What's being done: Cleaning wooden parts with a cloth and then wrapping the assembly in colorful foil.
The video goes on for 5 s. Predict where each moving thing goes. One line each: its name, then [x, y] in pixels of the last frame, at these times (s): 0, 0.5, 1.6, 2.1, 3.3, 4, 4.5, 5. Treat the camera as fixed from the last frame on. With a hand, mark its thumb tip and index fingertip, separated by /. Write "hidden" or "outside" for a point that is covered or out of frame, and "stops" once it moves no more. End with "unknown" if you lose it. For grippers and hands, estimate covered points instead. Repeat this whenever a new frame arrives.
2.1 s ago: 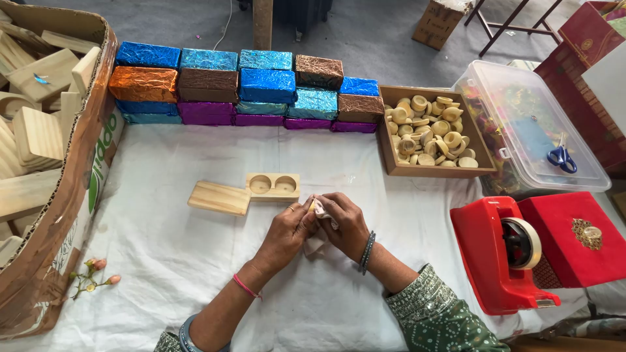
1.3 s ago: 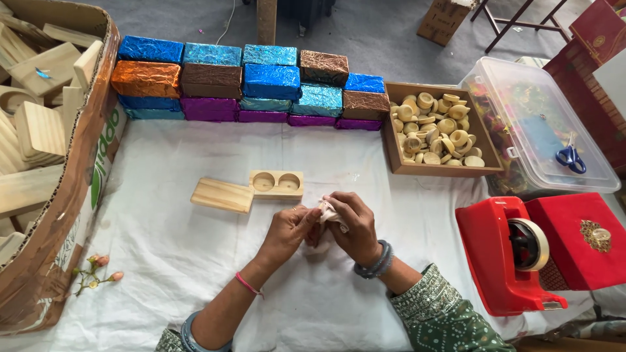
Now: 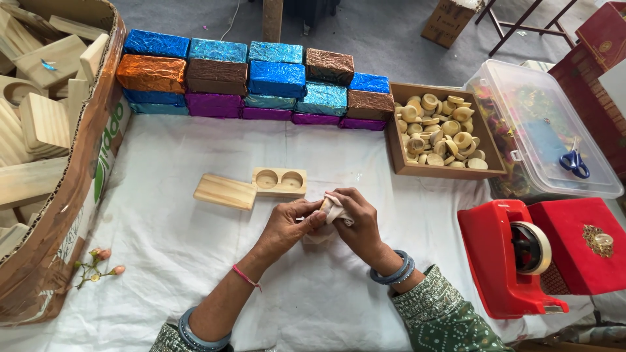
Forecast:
left hand: [322, 215]/[329, 206] [316, 208]/[327, 211] [321, 210]/[328, 196] [320, 213]/[329, 196] [323, 213]/[329, 192] [315, 208]/[325, 212] [318, 212]/[328, 201] [322, 214]/[328, 194]

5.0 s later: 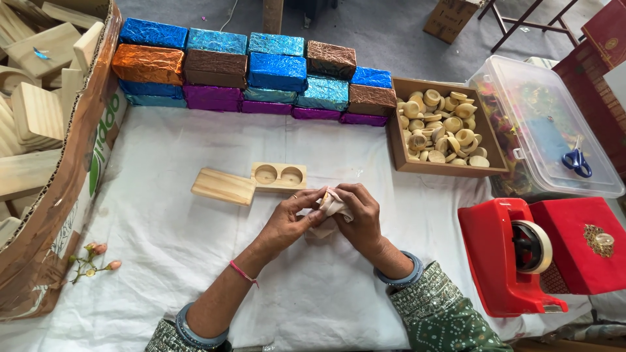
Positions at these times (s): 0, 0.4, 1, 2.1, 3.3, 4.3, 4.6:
pale pink cloth: [332, 209] [332, 208] [328, 213] [327, 217] stops
left hand: [323, 211]/[330, 190] [320, 206]/[325, 191] [317, 209]/[317, 181] [323, 207]/[327, 194] [318, 201]/[325, 194] [319, 204]/[327, 200] [320, 201]/[327, 194]

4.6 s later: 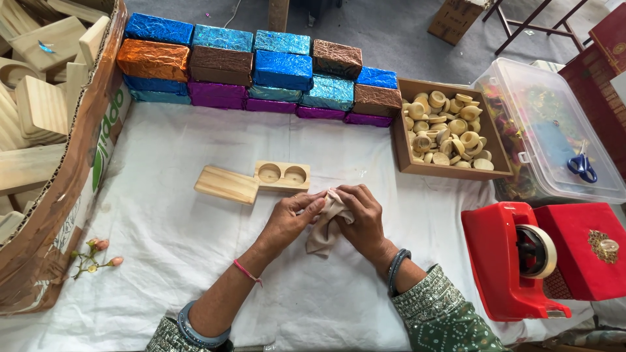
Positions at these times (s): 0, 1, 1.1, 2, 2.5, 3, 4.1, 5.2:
pale pink cloth: [326, 221] [325, 222] [326, 222] [319, 221] [327, 208] [326, 214] [325, 219] [327, 214]
left hand: [322, 202]/[329, 195] [322, 208]/[330, 207] [322, 205]/[331, 203] [317, 202]/[319, 177] [322, 204]/[327, 194] [325, 208]/[326, 200] [321, 206]/[331, 206] [305, 192]/[313, 176]
right hand: [332, 211]/[332, 189] [329, 216]/[328, 192] [330, 214]/[330, 191] [330, 218]/[323, 195] [330, 205]/[328, 184] [332, 212]/[332, 190] [331, 211]/[330, 190] [345, 205]/[344, 182]

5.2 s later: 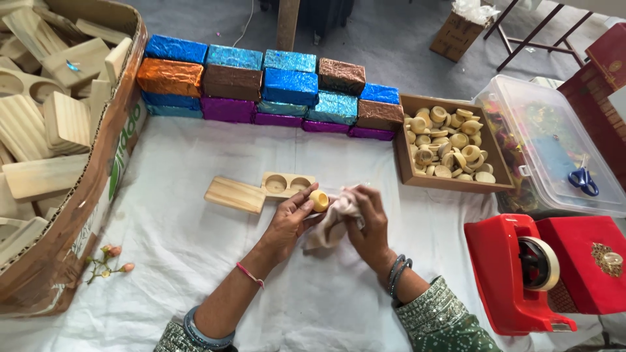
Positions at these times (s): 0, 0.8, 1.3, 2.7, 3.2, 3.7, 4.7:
pale pink cloth: [333, 221] [334, 227] [337, 226] [344, 223] [345, 182] [344, 184] [355, 204]
small round wooden cup: [319, 200] [330, 207] [278, 187] [283, 186] stops
left hand: [311, 200]/[319, 184] [327, 209]/[334, 209] [283, 191]/[277, 179] unknown
right hand: [349, 212]/[348, 190] [337, 215]/[337, 209] [346, 206]/[350, 202] [351, 196]/[353, 189] [356, 188]/[356, 180] [341, 196]/[346, 180] [368, 176]/[364, 174]

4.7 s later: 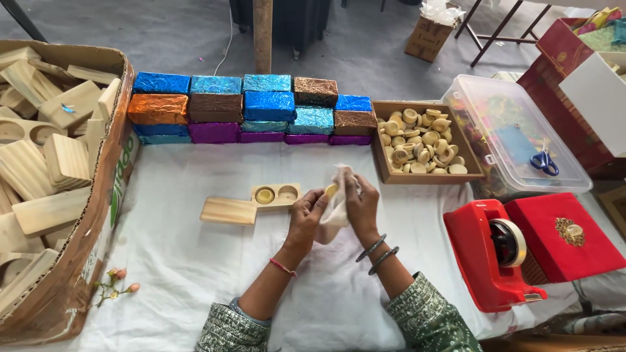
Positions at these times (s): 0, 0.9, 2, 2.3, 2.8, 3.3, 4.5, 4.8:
pale pink cloth: [335, 207] [331, 208] [325, 239] [329, 218] [325, 230] [332, 211] stops
small round wooden cup: [331, 191] hidden [318, 192] [310, 195] [318, 208] hidden hidden hidden
left hand: [327, 195]/[333, 192] [318, 196]/[320, 185] [314, 192]/[326, 179] [300, 186]/[316, 177] [301, 189]/[313, 182] [324, 197]/[334, 202] [327, 199]/[334, 192] [323, 198]/[332, 190]
right hand: [344, 179]/[341, 178] [341, 192]/[342, 185] [325, 206]/[318, 199] [342, 199]/[335, 184] [328, 208]/[319, 189] [335, 202]/[327, 186] [339, 197]/[336, 178] [336, 199]/[331, 183]

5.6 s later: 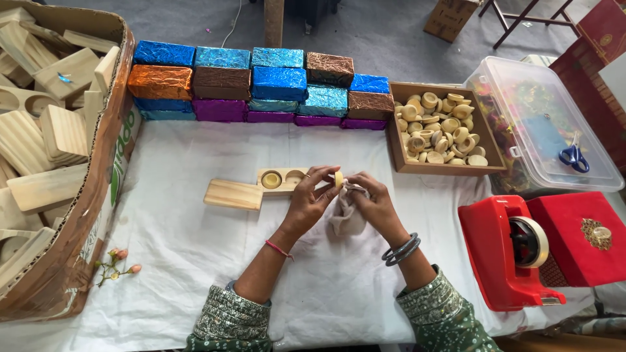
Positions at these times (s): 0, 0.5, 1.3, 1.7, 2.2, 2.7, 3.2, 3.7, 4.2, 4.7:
left hand: [340, 190]/[341, 167] [339, 191]/[340, 169] [337, 185]/[340, 182] [339, 186]/[342, 180] [339, 188]/[341, 183] [324, 176]/[332, 168] [329, 178]/[333, 168] [337, 184]/[340, 175] [340, 187]/[342, 178] [329, 177]/[333, 177]
right hand: [351, 190]/[344, 178] [343, 187]/[343, 168] [348, 184]/[347, 164] [349, 186]/[348, 164] [349, 185]/[343, 171] [355, 179]/[361, 168] [343, 197]/[337, 188] [346, 184]/[346, 171] stops

